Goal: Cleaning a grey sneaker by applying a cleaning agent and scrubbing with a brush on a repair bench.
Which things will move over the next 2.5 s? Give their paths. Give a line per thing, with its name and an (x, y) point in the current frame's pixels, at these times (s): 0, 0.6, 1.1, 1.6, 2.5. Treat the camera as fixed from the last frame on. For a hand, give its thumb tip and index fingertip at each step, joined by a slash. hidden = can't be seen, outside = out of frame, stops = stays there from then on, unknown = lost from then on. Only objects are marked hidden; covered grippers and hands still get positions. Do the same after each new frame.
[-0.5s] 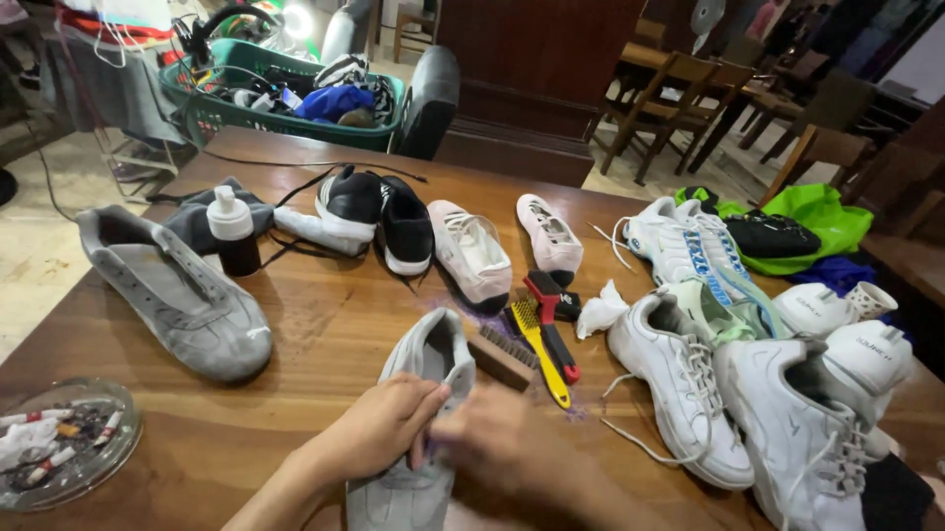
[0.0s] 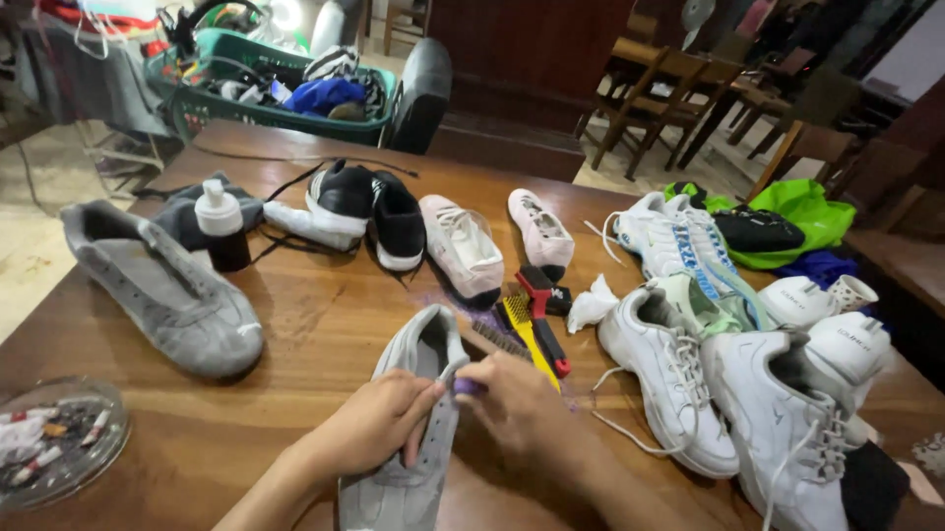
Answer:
small purple scrubbing ball: (467, 386) (440, 436) (484, 377) (459, 410) (440, 411)
grey sneaker: (409, 425) (404, 422) (407, 438) (376, 438) (360, 413)
left hand: (443, 384)/(413, 438) (440, 387)/(410, 447) (446, 391)/(408, 451) (419, 385)/(400, 410) outside
right hand: (459, 399)/(458, 386) (435, 451)/(434, 437) (471, 384)/(475, 376) (450, 406)/(461, 407) (578, 396)/(581, 352)

